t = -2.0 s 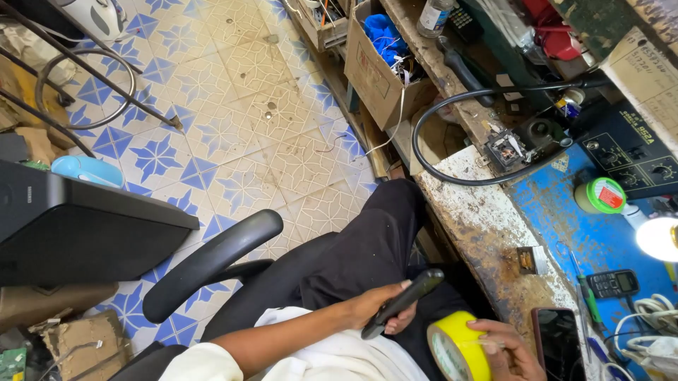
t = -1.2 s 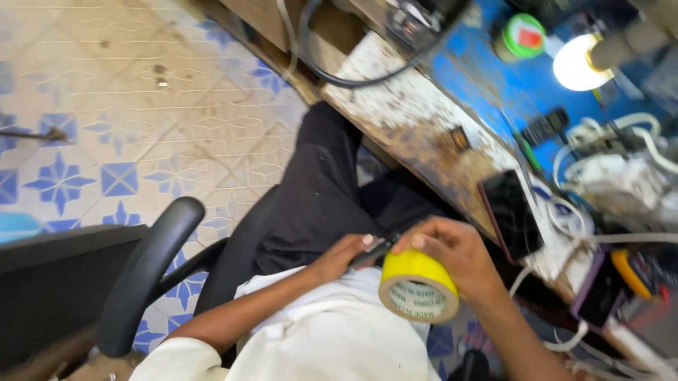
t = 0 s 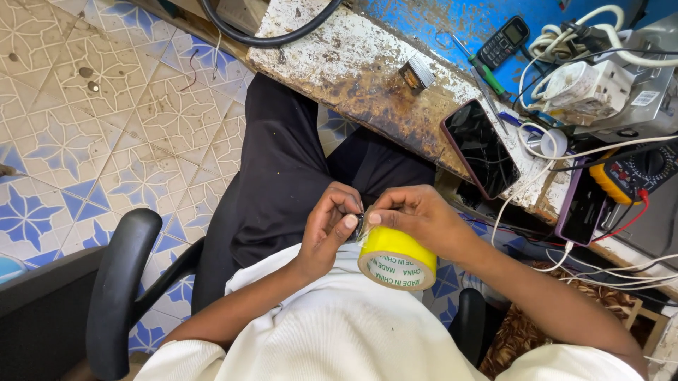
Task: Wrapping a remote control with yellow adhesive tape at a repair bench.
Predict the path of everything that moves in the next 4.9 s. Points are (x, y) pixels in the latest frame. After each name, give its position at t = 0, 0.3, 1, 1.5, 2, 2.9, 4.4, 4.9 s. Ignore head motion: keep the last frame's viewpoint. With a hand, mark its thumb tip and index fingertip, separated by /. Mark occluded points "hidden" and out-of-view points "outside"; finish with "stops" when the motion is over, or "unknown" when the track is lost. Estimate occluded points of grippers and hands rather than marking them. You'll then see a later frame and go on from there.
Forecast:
black remote control: (358, 223) (362, 225) (350, 225) (341, 230) (334, 238) (310, 210) (301, 204) (294, 194)
yellow roll of adhesive tape: (398, 258) (404, 257) (398, 261) (391, 252) (385, 250) (350, 222) (363, 236) (365, 242)
left hand: (350, 214)/(355, 211) (352, 211)/(363, 212) (361, 231)/(355, 214) (348, 235)/(352, 220) (357, 243)/(343, 219) (294, 192)/(300, 184) (285, 198)/(317, 196) (277, 193)/(319, 190)
right hand: (370, 217)/(369, 225) (373, 217)/(374, 224) (358, 228)/(363, 206) (356, 226)/(371, 205) (341, 224)/(372, 210) (385, 212)/(361, 220) (373, 224)/(371, 242) (379, 231)/(362, 237)

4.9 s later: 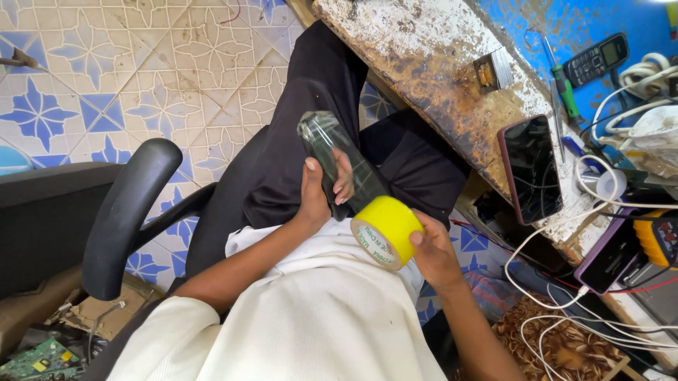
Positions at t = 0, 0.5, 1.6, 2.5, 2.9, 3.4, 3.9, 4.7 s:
black remote control: (324, 164) (306, 131) (315, 127) (362, 144) (360, 141) (361, 143) (360, 142) (378, 122)
yellow roll of adhesive tape: (387, 233) (383, 238) (395, 240) (384, 238) (389, 244) (388, 249) (380, 251) (374, 228)
left hand: (307, 158)/(349, 166) (280, 137)/(342, 145) (272, 118)/(350, 106) (314, 135)/(382, 159) (305, 131)/(380, 159) (319, 114)/(372, 154) (319, 105)/(373, 152) (376, 119)/(410, 103)
right hand: (407, 227)/(384, 226) (403, 249)/(396, 249) (412, 234)/(412, 244) (395, 227)/(389, 193) (395, 222)/(383, 229) (395, 218)/(380, 215) (391, 224)/(380, 221) (390, 215)/(386, 205)

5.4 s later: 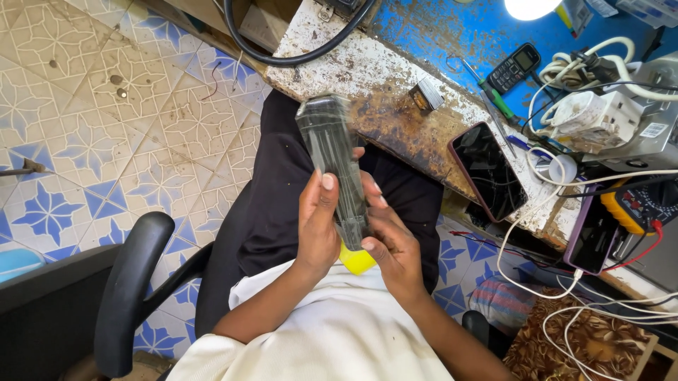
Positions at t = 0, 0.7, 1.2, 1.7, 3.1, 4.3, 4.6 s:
black remote control: (338, 171) (381, 161) (387, 159) (406, 166) (372, 150) (441, 195) (458, 209)
yellow roll of adhesive tape: (357, 258) (375, 250) (382, 251) (374, 238) (376, 229) (386, 265) (388, 272)
left hand: (327, 175)/(359, 151) (381, 216)/(370, 189) (384, 198)/(383, 181) (383, 200)/(387, 194) (361, 191)/(360, 188) (413, 229)/(407, 224) (418, 243)/(414, 237)
right hand: (364, 233)/(357, 217) (395, 221)/(384, 226) (401, 220)/(390, 223) (401, 213)/(402, 209) (388, 214)/(388, 212) (416, 220)/(417, 195) (461, 214)/(429, 215)

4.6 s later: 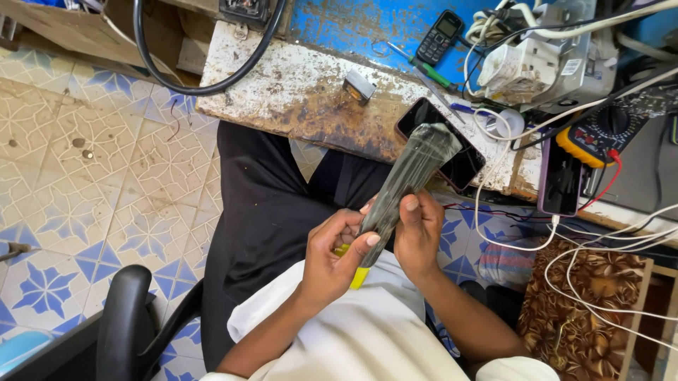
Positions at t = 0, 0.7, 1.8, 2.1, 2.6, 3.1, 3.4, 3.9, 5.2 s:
black remote control: (403, 190) (411, 219) (413, 231) (412, 228) (385, 236) (397, 193) (404, 215) (423, 216) (318, 172)
yellow roll of adhesive tape: (354, 269) (361, 285) (354, 265) (341, 258) (321, 248) (343, 264) (351, 286) (370, 284) (413, 257)
left hand: (375, 233)/(371, 228) (385, 251)/(389, 240) (391, 256)/(390, 245) (388, 253)/(383, 244) (384, 246)/(378, 233) (360, 235)/(356, 237) (379, 247)/(379, 237) (400, 253)/(395, 240) (365, 237)/(390, 225)
right hand: (402, 195)/(376, 203) (476, 190)/(423, 168) (446, 209)/(432, 182) (463, 166)/(449, 173) (394, 201)/(381, 175) (374, 247)/(348, 222) (433, 185)/(493, 131) (477, 177)/(434, 165) (392, 222)/(370, 181)

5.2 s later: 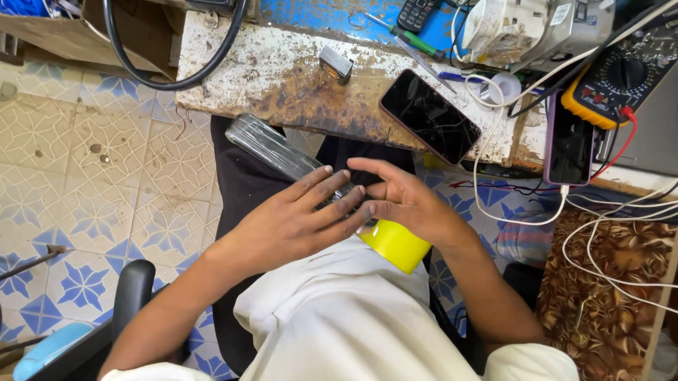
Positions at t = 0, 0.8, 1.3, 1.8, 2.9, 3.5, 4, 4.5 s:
black remote control: (288, 161) (310, 165) (274, 168) (267, 154) (242, 155) (242, 151) (237, 149) (237, 145)
yellow roll of adhesive tape: (395, 241) (351, 191) (330, 204) (340, 203) (356, 216) (359, 215) (355, 208) (351, 205)
left hand: (342, 224)/(366, 210) (304, 180)/(305, 155) (257, 154)/(253, 127) (256, 137)/(239, 110) (188, 147)/(185, 96) (174, 131)/(181, 86) (160, 131)/(167, 83) (156, 131)/(163, 82)
right hand: (368, 207)/(349, 165) (371, 222)/(356, 191) (350, 226)/(357, 218) (351, 220)/(362, 221) (370, 223)/(381, 218) (373, 221)/(382, 216) (362, 219)/(370, 208) (358, 213)/(364, 200)

